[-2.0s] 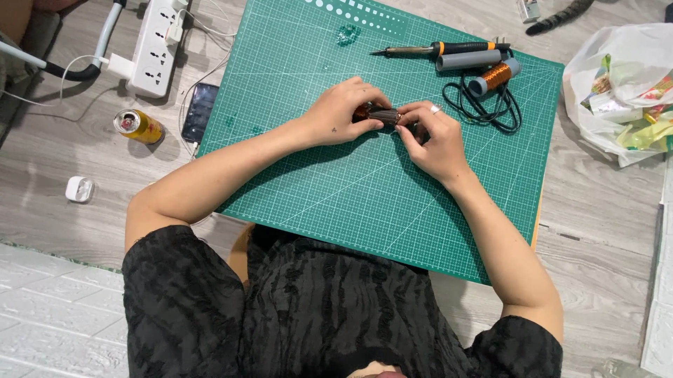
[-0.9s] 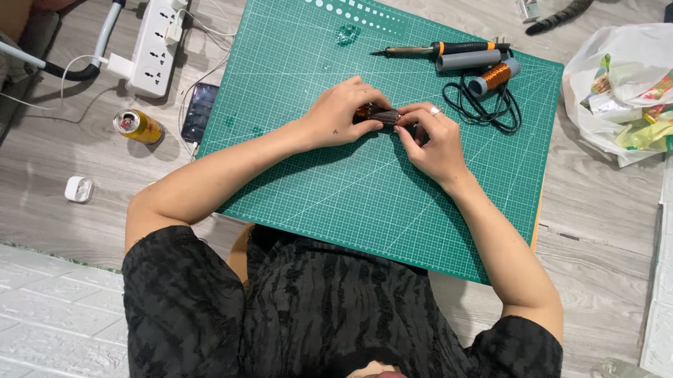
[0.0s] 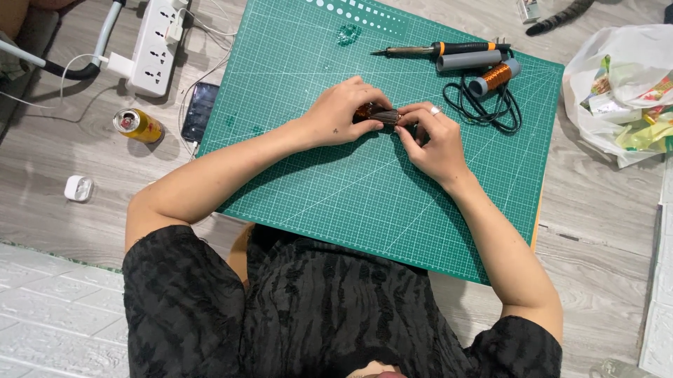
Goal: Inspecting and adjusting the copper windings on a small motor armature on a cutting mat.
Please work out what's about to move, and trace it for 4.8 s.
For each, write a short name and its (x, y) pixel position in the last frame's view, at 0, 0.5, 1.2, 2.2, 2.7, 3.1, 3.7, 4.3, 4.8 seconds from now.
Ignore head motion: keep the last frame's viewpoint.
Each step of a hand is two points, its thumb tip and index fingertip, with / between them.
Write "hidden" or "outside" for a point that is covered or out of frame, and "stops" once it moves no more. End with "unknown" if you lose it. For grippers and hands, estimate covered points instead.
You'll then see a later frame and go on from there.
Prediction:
left hand: (380, 125)/(385, 109) (380, 125)/(385, 110) (380, 126)/(384, 110) (380, 126)/(385, 111) (381, 125)/(388, 108) (388, 120)/(393, 94) (394, 128)/(396, 101) (393, 135)/(391, 105) (393, 130)/(390, 105)
right hand: (398, 126)/(400, 125) (398, 125)/(399, 126) (398, 125)/(399, 125) (398, 125)/(399, 126) (398, 125)/(399, 126) (396, 122)/(433, 89) (380, 144)/(391, 111) (381, 145)/(388, 113) (383, 143)/(394, 113)

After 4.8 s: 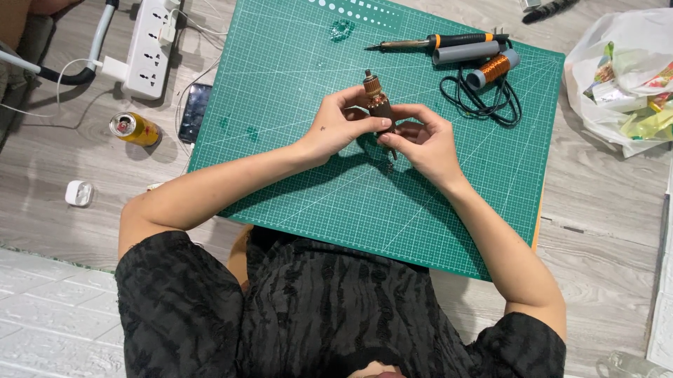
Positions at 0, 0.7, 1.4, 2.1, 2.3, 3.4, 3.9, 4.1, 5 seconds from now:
small motor armature with copper windings: (381, 117) (380, 117) (380, 118) (389, 123) (392, 132) (382, 124) stops
left hand: (389, 125)/(386, 99) (388, 126)/(385, 99) (389, 126)/(386, 98) (386, 128)/(384, 108) (382, 138)/(387, 116) (379, 124)/(385, 116) (382, 123)/(387, 116) stops
right hand: (380, 138)/(391, 107) (380, 140)/(391, 108) (381, 139)/(391, 108) (395, 146)/(402, 115) (398, 150)/(403, 121) (421, 117)/(420, 120) (414, 119)/(413, 122) (407, 121)/(405, 125) (408, 121)/(404, 127)

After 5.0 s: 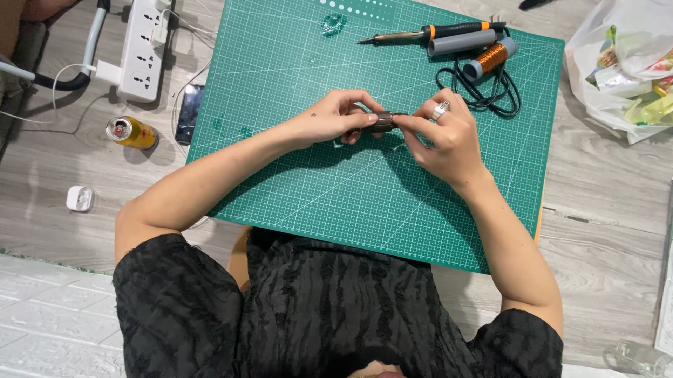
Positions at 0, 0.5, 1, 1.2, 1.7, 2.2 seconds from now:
small motor armature with copper windings: (379, 122) (376, 120) (369, 105) (365, 99) (338, 65) (320, 73)
left hand: (373, 117)/(383, 115) (373, 117)/(384, 110) (368, 105)/(380, 96) (363, 97)/(376, 86) (352, 60)/(362, 52) (336, 39)/(352, 49)
right hand: (402, 115)/(399, 121) (412, 109)/(409, 113) (448, 89)/(445, 92) (469, 82)/(466, 78) (589, 41)/(591, 30) (610, 47)/(611, 32)

